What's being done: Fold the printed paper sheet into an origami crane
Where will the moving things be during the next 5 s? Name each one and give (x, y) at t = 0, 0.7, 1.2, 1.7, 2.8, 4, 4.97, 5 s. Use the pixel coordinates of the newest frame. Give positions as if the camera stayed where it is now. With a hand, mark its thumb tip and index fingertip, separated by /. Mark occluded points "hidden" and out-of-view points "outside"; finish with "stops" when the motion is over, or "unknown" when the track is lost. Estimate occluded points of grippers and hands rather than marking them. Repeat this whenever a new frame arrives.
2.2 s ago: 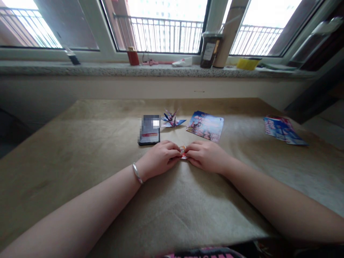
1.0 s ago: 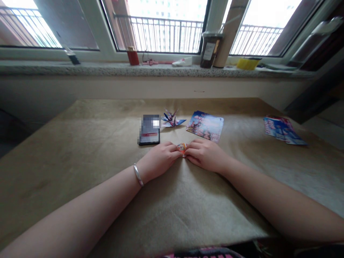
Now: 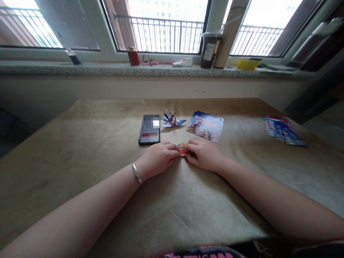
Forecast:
right hand: (186, 155)/(186, 155) (186, 151)/(187, 152) (186, 151)/(189, 153) (186, 150)/(189, 153) (186, 150)/(191, 152) (190, 153)/(190, 155) (194, 153)/(193, 156) (194, 153)/(193, 156)

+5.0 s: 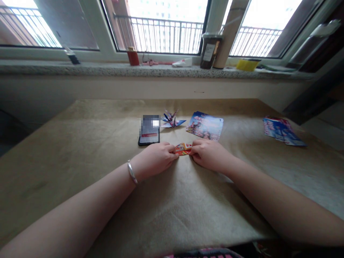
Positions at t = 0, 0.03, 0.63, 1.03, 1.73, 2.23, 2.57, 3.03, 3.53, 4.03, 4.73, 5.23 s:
folded red and white printed paper: (183, 149) (183, 149) (184, 149) (184, 150) (185, 154) (184, 154) (183, 156) (182, 156) (182, 153) (182, 151) stops
left hand: (174, 159)/(177, 159) (174, 159)/(177, 159) (174, 158)/(179, 160) (175, 158)/(176, 159) (176, 157)/(181, 156) (176, 157)/(183, 152) (179, 158)/(182, 153) (181, 159)/(180, 154) stops
right hand: (193, 154)/(192, 156) (193, 154)/(192, 156) (196, 154)/(194, 156) (192, 149)/(188, 148) (194, 150)/(187, 153) (196, 152)/(185, 154) (191, 152)/(184, 153) (187, 157)/(183, 155) (186, 157)/(184, 153) (184, 156)/(185, 156) (184, 157)/(187, 156) (184, 153)/(185, 154)

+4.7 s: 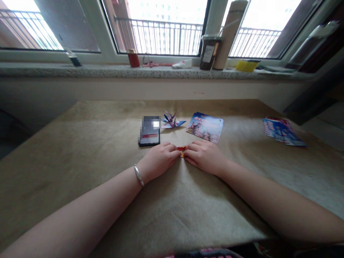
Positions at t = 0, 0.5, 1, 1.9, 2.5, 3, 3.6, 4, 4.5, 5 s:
right hand: (185, 158)/(188, 157) (184, 154)/(185, 155) (185, 153)/(186, 154) (187, 152)/(188, 154) (187, 151)/(189, 153) (187, 151)/(189, 153) (187, 152)/(188, 152) (188, 154)/(186, 156) stops

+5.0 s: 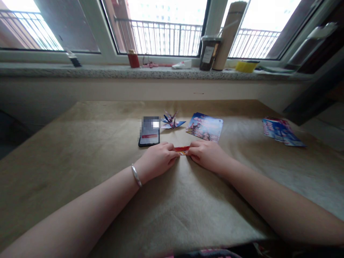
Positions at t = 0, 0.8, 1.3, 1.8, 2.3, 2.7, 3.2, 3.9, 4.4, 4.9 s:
left hand: (177, 158)/(178, 159) (176, 158)/(177, 160) (174, 157)/(177, 160) (176, 156)/(177, 155) (177, 157)/(182, 152) (178, 157)/(183, 151) (177, 157)/(183, 152) (177, 158)/(182, 152) (178, 157)/(183, 150) (179, 155)/(181, 154)
right hand: (191, 154)/(189, 156) (193, 154)/(192, 156) (195, 154)/(193, 158) (191, 155)/(187, 155) (188, 154)/(185, 155) (186, 154)/(185, 154) (186, 152)/(186, 153) (186, 147)/(185, 148) stops

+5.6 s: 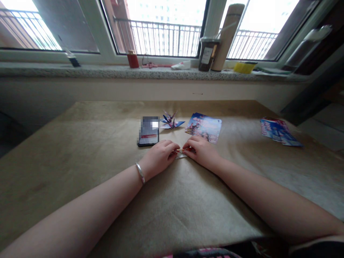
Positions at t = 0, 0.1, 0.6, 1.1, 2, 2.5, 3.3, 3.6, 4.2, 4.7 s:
left hand: (176, 154)/(178, 151) (176, 154)/(179, 151) (178, 156)/(176, 157) (179, 157)/(175, 160) (177, 160)/(179, 158) (176, 155)/(178, 156) (177, 153)/(177, 154) (176, 154)/(177, 156) (176, 157)/(177, 158) (178, 157)/(176, 159)
right hand: (183, 151)/(185, 150) (182, 152)/(184, 151) (182, 154)/(185, 155) (183, 154)/(186, 156) (189, 151)/(185, 153) (186, 155)/(185, 154) (184, 153)/(183, 153) (181, 155)/(183, 155) (183, 157)/(184, 159) (187, 157)/(186, 157)

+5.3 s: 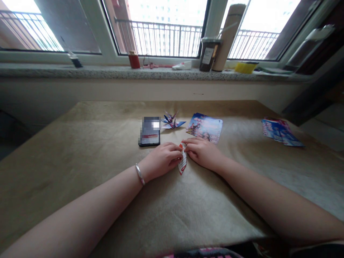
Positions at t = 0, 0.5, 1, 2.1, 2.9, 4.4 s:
right hand: (188, 151)/(184, 153) (186, 153)/(185, 149) (187, 155)/(185, 157) (188, 157)/(186, 160) (189, 157)/(187, 159) (186, 155)/(185, 157)

